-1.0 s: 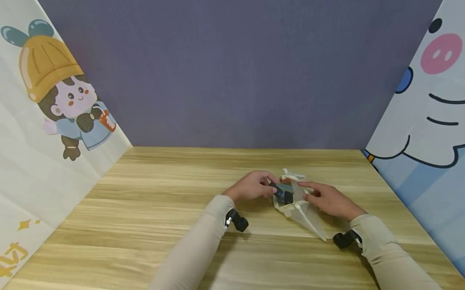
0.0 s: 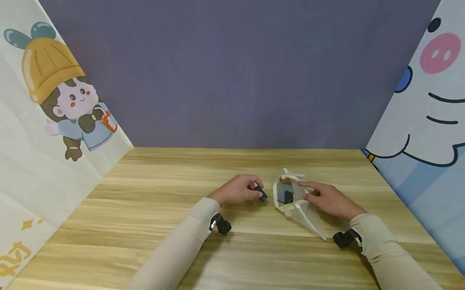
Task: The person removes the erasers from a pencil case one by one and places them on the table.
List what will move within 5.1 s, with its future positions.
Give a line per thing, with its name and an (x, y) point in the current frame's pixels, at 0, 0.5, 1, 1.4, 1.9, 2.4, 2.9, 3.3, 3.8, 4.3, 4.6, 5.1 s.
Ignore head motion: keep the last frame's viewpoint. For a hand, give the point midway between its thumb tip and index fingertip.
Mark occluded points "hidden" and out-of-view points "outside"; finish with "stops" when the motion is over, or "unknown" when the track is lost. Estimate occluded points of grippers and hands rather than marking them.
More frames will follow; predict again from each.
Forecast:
black rectangular eraser: (261, 193) (251, 191) (242, 188) (236, 187) stops
left hand: (265, 194) (255, 191) (246, 186) (240, 185) (238, 182) (238, 183) (237, 183) (235, 178) (235, 184) (237, 185) (240, 189) (248, 198)

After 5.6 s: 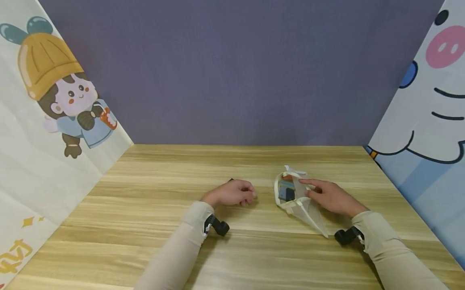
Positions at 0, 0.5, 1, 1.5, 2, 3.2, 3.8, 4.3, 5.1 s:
left hand: (257, 198) (263, 199) (266, 200) (272, 197) (277, 194) (290, 192) stops

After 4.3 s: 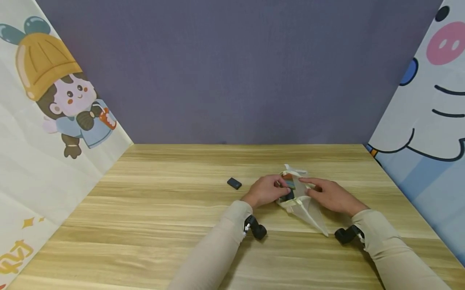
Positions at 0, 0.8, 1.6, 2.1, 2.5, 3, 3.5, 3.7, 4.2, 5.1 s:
black rectangular eraser: (290, 195) (289, 194) (288, 194) (289, 194) (289, 194) (290, 192) (290, 192) (290, 191) (290, 191) (278, 190)
left hand: (292, 191) (293, 189) (290, 194) (291, 196) (291, 196) (292, 194) (291, 194) (291, 193) (290, 192) (278, 193)

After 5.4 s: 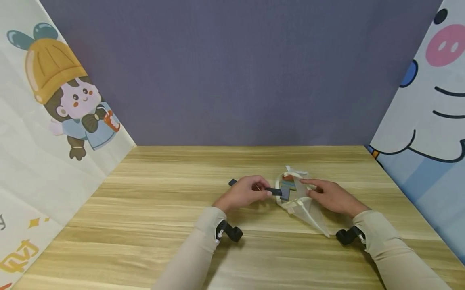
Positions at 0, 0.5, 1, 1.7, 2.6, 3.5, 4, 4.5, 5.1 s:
black rectangular eraser: (273, 192) (266, 188) (256, 187) (250, 188) (239, 189) (234, 192) stops
left hand: (274, 194) (265, 190) (254, 189) (249, 190) (237, 191) (232, 192) (232, 192) (232, 190) (232, 184)

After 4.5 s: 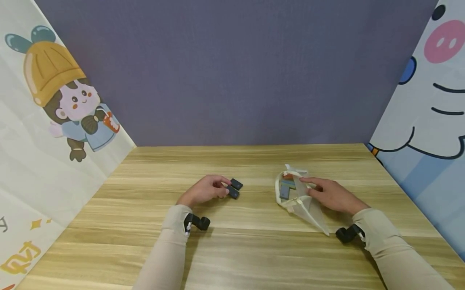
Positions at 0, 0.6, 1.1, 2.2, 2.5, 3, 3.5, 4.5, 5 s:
left hand: (232, 190) (231, 184) (235, 184) (244, 185) (246, 185) (253, 187) (262, 187) (280, 190) (284, 190)

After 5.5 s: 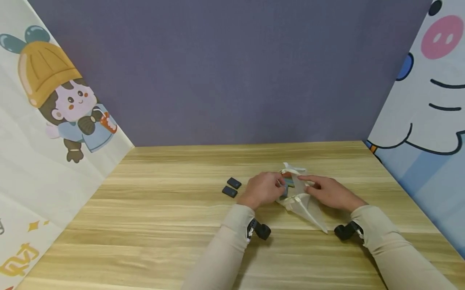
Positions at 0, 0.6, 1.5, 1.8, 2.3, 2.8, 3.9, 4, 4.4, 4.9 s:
blue-gray eraser: (285, 191) (285, 190) (285, 188) (285, 188) (284, 188) (282, 187) (282, 187) (282, 187) (282, 187) (276, 184)

